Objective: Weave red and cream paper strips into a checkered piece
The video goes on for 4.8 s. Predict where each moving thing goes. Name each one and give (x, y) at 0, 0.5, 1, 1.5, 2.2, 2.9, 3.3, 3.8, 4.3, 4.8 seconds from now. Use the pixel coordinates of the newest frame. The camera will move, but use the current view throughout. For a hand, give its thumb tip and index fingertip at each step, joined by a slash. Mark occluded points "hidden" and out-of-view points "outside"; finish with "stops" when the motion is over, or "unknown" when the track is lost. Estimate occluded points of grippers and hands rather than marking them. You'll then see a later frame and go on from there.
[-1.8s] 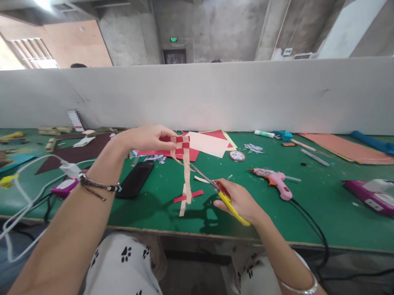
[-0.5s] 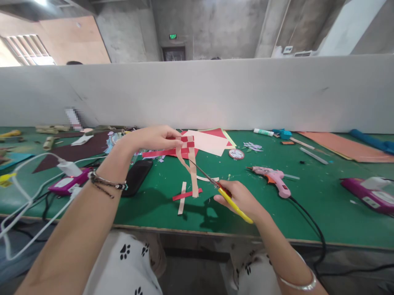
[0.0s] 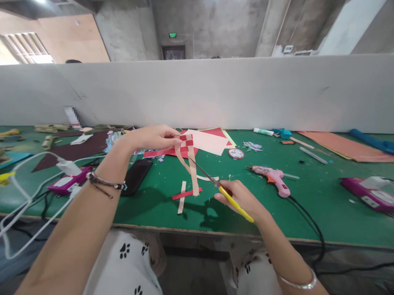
red and cream woven paper piece: (186, 144) (185, 145) (181, 142) (212, 171) (218, 172) (215, 174) (191, 147) (186, 142) stops
scissors with yellow and red handles: (219, 186) (220, 186) (238, 170) (236, 168) (250, 173) (245, 177) (236, 175) (225, 188) (223, 189) (220, 188)
left hand: (180, 146)/(168, 148) (179, 147)/(172, 154) (180, 145)/(186, 132) (217, 167)/(218, 158) (213, 169)/(205, 177) (218, 166)/(213, 176) (195, 150)/(192, 153) (187, 141)/(183, 148) (190, 144)/(189, 150) (188, 140)/(185, 150)
right hand: (210, 196)/(227, 198) (212, 192)/(230, 196) (214, 177)/(226, 179) (211, 184)/(224, 180) (231, 179)/(235, 182) (225, 186)/(230, 189) (228, 185)/(235, 192) (214, 201)/(229, 197) (214, 201)/(227, 199) (212, 203)/(218, 198)

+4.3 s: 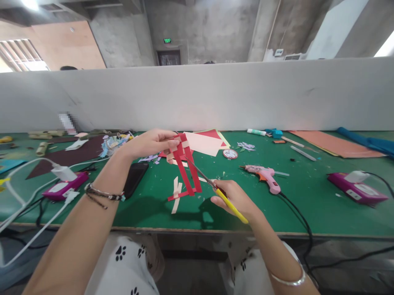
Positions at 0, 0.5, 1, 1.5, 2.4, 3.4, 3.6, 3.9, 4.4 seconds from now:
red and cream woven paper piece: (181, 146) (179, 146) (180, 147) (178, 147) (159, 99) (176, 165) (175, 163) (172, 162) (172, 161)
scissors with yellow and red handles: (215, 188) (213, 187) (213, 188) (214, 188) (218, 180) (216, 191) (216, 192) (212, 196) (210, 195)
left hand: (182, 145)/(182, 152) (180, 142)/(178, 151) (182, 144)/(180, 153) (180, 145)/(178, 152) (155, 95)/(160, 105) (175, 160)/(171, 168) (173, 158)/(172, 166) (169, 157)/(169, 165) (169, 157)/(168, 164)
right hand: (206, 199)/(220, 197) (205, 201)/(211, 196) (205, 201)/(217, 199) (205, 199)/(220, 200) (210, 186)/(224, 194) (207, 207)/(217, 199) (209, 206)/(216, 200) (204, 212)/(214, 206) (202, 209)/(218, 206)

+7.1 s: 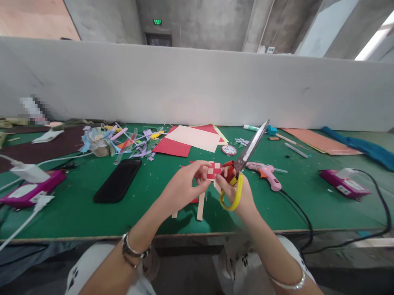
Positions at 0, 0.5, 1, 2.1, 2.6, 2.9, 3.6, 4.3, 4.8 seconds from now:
red and cream woven paper piece: (212, 171) (205, 179) (194, 162) (178, 151) (178, 150) (179, 151) (178, 148) (192, 154) (200, 160)
scissors with yellow and red handles: (238, 169) (229, 174) (233, 171) (219, 194) (219, 194) (220, 194) (218, 187) (221, 189) (228, 188)
left hand: (208, 179)/(211, 169) (203, 181)/(196, 190) (192, 170)/(188, 179) (176, 160)/(174, 166) (176, 160)/(175, 163) (175, 160)/(175, 162) (177, 155)/(176, 158) (192, 164)/(189, 170) (198, 167)/(194, 175)
right hand: (214, 175)/(225, 178) (211, 180)/(223, 182) (220, 177)/(225, 180) (210, 208)/(231, 204) (212, 205)/(231, 205) (211, 203)/(231, 206) (211, 197)/(232, 200) (226, 188)/(223, 187) unknown

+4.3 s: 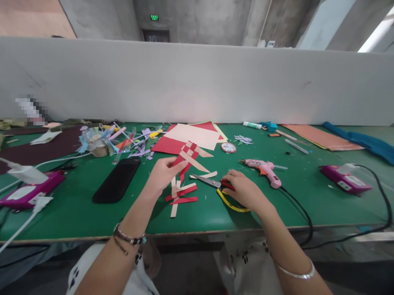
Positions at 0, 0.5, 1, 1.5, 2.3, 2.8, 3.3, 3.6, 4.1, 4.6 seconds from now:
red and cream woven paper piece: (190, 152) (198, 159) (206, 164) (213, 172) (209, 175) (209, 174) (210, 190) (220, 181) (235, 165) (223, 187)
scissors with yellow and red handles: (220, 187) (226, 187) (226, 187) (226, 187) (226, 187) (226, 187) (226, 187) (226, 187) (227, 188) (181, 172)
curved cream paper strip: (209, 175) (209, 175) (209, 175) (209, 175) (209, 175) (209, 175) (209, 175) (209, 175) (209, 175) (186, 165)
left hand: (190, 162)/(187, 169) (196, 166)/(192, 174) (202, 172)/(200, 176) (211, 185)/(211, 173) (206, 179)/(205, 187) (212, 178)/(207, 192) (207, 190)/(198, 200) (203, 182)/(202, 188) (241, 224)/(235, 204) (182, 189)/(177, 184)

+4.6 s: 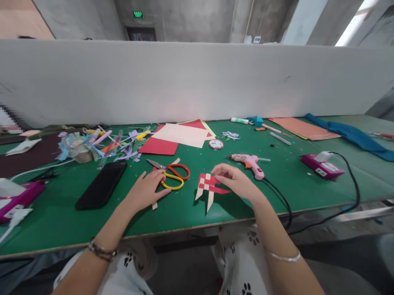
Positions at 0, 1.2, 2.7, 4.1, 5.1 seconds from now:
red and cream woven paper piece: (207, 183) (203, 191) stops
pink hot glue gun: (248, 162) (248, 162) (248, 162) (247, 164) (230, 172)
left hand: (169, 188)/(164, 184) (205, 194)/(203, 183) (211, 195)/(200, 195) (200, 187)/(201, 195) (200, 188)/(201, 195)
right hand: (217, 177)/(212, 175) (244, 171)/(247, 175) (211, 187)/(212, 191) (257, 175)/(258, 174) (237, 183)/(242, 175)

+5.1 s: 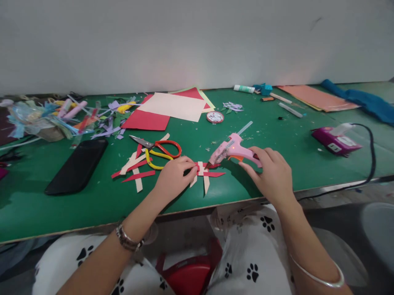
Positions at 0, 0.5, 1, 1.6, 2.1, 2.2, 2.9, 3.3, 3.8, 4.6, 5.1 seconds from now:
red and cream woven paper piece: (202, 170) (203, 170) (203, 169) (203, 170) (204, 171) (203, 170) (201, 171) (163, 157) (87, 138) (120, 141) (138, 142)
scissors with yellow and red handles: (156, 148) (156, 148) (156, 148) (156, 148) (156, 148) (156, 148) (156, 148) (156, 148) (157, 149) (196, 155) (227, 157)
pink hot glue gun: (233, 149) (234, 148) (265, 136) (266, 146) (266, 146) (266, 146) (265, 144) stops
left hand: (196, 168)/(197, 175) (196, 167)/(198, 174) (197, 169)/(197, 175) (201, 181)/(202, 173) (204, 180)/(204, 174) (204, 181)/(205, 172) (198, 173)/(195, 169) (166, 158)/(165, 151) (87, 138)/(82, 140) (117, 139)/(118, 138) (135, 140)/(141, 142)
right hand: (240, 162)/(246, 152) (243, 162)/(248, 151) (266, 150)/(279, 144) (269, 155)/(278, 156) (268, 156)/(279, 155) (268, 156)/(278, 156) (269, 153)/(279, 152) (274, 143)/(281, 141) (158, 160)/(160, 152) (203, 166)/(205, 163) (214, 169)/(223, 175)

